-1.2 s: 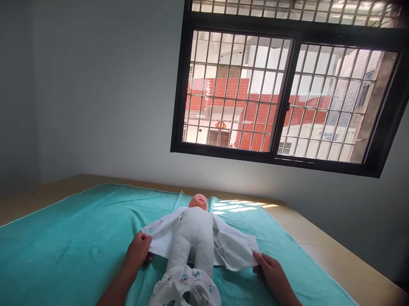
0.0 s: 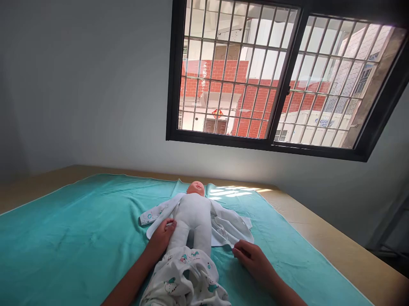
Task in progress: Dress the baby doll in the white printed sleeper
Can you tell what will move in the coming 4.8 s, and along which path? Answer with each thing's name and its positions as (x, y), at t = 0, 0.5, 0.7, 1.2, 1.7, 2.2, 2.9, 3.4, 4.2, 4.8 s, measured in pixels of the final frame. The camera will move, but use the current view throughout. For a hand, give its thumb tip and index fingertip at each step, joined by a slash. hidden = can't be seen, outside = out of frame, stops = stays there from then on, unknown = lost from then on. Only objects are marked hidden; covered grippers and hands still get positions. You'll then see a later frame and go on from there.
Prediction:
white printed baby pants: (186, 279) (193, 272) (195, 271) (199, 274) (195, 273) (192, 269) (199, 268) (207, 265) (198, 263) (201, 253)
left hand: (177, 221)/(176, 222) (182, 224)/(178, 223) (185, 231)/(185, 235) (190, 251)/(191, 253) (185, 236)/(185, 238) (175, 232)/(176, 236) (193, 250)/(185, 247) (197, 263)/(190, 261) (182, 240)/(172, 245) (182, 233)/(178, 234)
right hand: (232, 249)/(235, 258) (214, 264)/(219, 270) (215, 262)/(220, 271) (214, 267)/(218, 273) (200, 257)/(205, 256) (207, 243)/(206, 243) (203, 259)/(208, 252) (204, 250)/(214, 253) (221, 251)/(221, 247) (217, 250)/(220, 245)

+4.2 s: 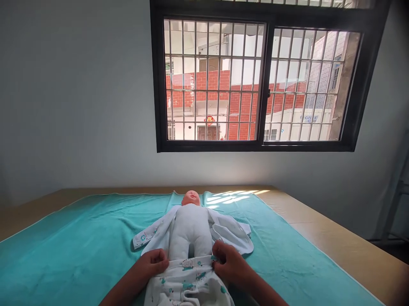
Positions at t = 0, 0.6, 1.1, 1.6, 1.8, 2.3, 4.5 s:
white printed baby pants: (188, 286) (191, 273) (191, 261) (190, 253) (190, 250) (196, 235) (200, 240)
baby doll: (191, 224) (191, 224) (191, 224) (191, 224) (191, 224) (191, 224) (197, 214)
left hand: (172, 261)/(163, 266) (173, 251)/(170, 252) (171, 246)/(177, 242) (175, 237)/(173, 239) (177, 232)/(172, 233) (183, 221)/(181, 223) (182, 241)/(187, 231)
right hand: (217, 266)/(217, 261) (214, 265)/(216, 259) (210, 258)/(214, 256) (207, 257)/(210, 252) (212, 253)/(211, 247) (215, 220)/(218, 223) (218, 239)/(210, 231)

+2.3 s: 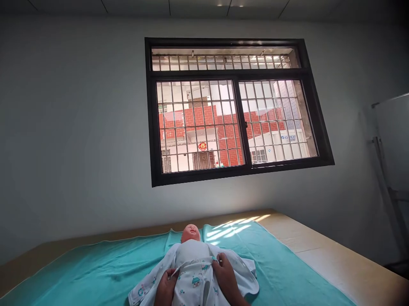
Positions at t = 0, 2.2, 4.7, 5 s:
white printed baby pants: (195, 286) (199, 290) (198, 297) (199, 301)
left hand: (179, 267)/(178, 271) (178, 295)/(184, 281) (177, 263)/(174, 269) (174, 269)/(172, 260)
right hand: (214, 261)/(218, 264) (218, 286)/(209, 277) unknown

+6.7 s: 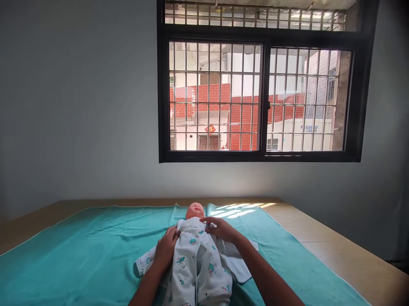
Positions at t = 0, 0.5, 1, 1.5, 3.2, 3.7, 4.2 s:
white printed baby pants: (198, 265) (198, 263) (198, 267) (195, 275) hidden (199, 287) (201, 289)
left hand: (178, 231)/(181, 229) (173, 232)/(175, 234) (174, 239)/(180, 225) (175, 239)/(180, 226) (175, 240)/(180, 227) (175, 240)/(180, 227) (172, 238)/(178, 228)
right hand: (206, 229)/(203, 225) (205, 218)/(207, 223) (218, 242)/(216, 237) outside unknown

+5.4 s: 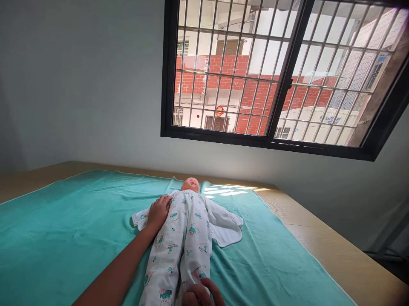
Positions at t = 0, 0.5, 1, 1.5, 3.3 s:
white printed baby pants: hidden hidden (181, 231) (188, 222) (190, 214)
left hand: (168, 204)/(173, 198) (167, 204)/(173, 199) (178, 194)/(183, 190) (185, 209)/(188, 196) (176, 213)/(180, 213)

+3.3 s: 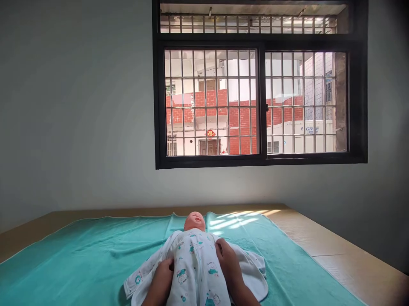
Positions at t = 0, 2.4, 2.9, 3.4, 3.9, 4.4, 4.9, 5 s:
white printed baby top: (197, 259) (197, 259) (197, 264) (183, 264) (193, 263) stops
white printed baby pants: (197, 272) outside stops
right hand: (217, 244)/(216, 250) (252, 274)/(247, 275) (256, 277)/(264, 287) (206, 244)/(202, 245) (202, 303)/(194, 290) (211, 296)/(204, 297) outside outside

